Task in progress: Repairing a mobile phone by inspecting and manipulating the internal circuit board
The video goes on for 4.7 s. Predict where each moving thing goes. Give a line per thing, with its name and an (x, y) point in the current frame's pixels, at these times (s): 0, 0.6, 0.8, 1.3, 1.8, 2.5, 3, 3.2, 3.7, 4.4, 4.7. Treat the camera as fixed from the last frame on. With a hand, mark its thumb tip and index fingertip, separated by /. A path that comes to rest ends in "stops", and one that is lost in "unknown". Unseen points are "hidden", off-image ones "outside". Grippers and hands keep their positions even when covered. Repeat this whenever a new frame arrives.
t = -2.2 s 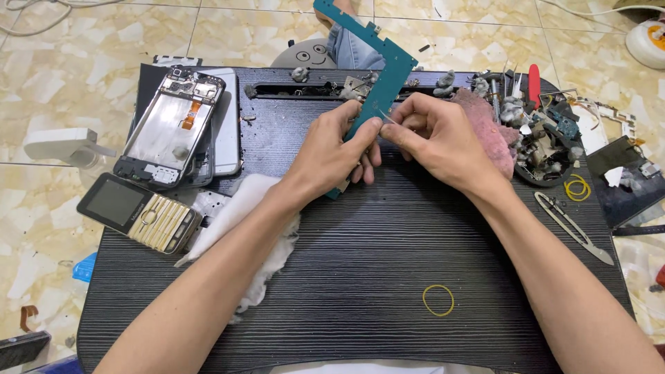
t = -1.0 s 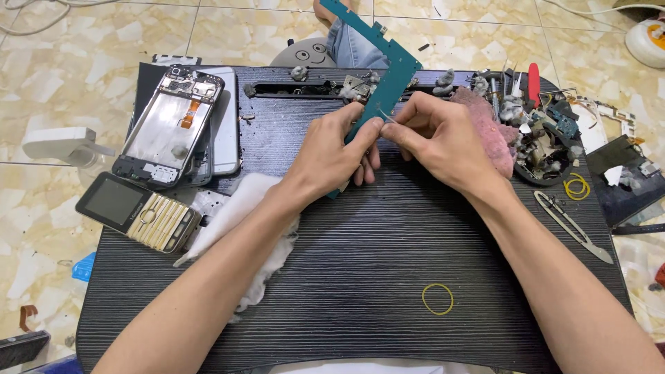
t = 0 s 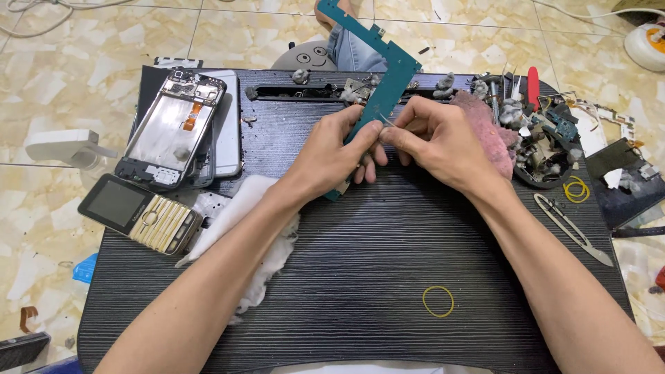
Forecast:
left hand: (379, 120)/(381, 139) (381, 121)/(384, 134) (383, 117)/(382, 135) (383, 115)/(384, 137) (382, 114)/(385, 134) (377, 115)/(381, 120) (378, 113)/(383, 126) (375, 119)/(385, 130) (378, 118)/(384, 125) (378, 116)/(382, 134) (378, 116)/(383, 137)

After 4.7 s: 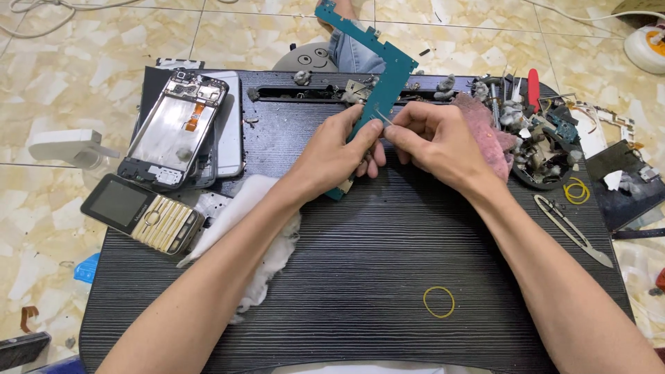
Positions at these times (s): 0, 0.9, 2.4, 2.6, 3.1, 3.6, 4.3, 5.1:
left hand: (379, 118)/(384, 139) (381, 115)/(383, 140) (376, 123)/(384, 108) (378, 121)/(387, 119) (386, 121)/(387, 111) (380, 117)/(387, 112) (378, 116)/(383, 121) (379, 119)/(386, 120)

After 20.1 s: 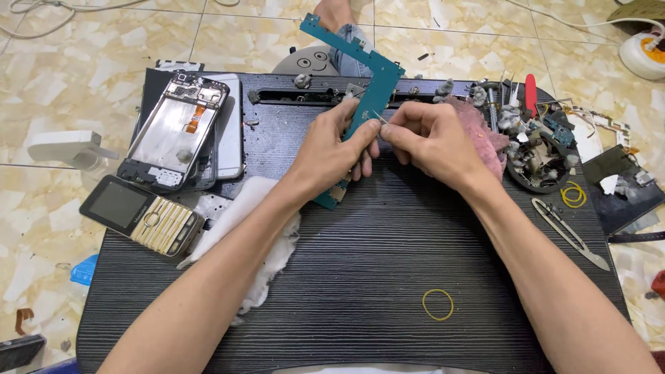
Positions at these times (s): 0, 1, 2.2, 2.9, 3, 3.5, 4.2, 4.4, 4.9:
teal L-shaped circuit board: (373, 102) (377, 103) (368, 98) (370, 101) (372, 100) (376, 100) (379, 101) (378, 102) (385, 149)
metal tweezers: (388, 124) (387, 126) (400, 113) (403, 107) (402, 107) (404, 104) (403, 104) (403, 105) (443, 94)
left hand: (377, 116)/(380, 129) (378, 122)/(384, 129) (370, 105)/(378, 118) (366, 116)/(378, 109) (368, 117)/(382, 111) (368, 115)/(386, 117) (370, 121)/(388, 115) (368, 120)/(388, 116) (364, 160)/(391, 164)
right hand: (385, 132)/(385, 139) (384, 134)/(385, 141) (394, 119)/(392, 128) (400, 108)/(397, 119) (400, 107)/(398, 118) (402, 106)/(398, 116) (400, 104)/(398, 115) (401, 105)/(399, 115) (421, 86)/(420, 93)

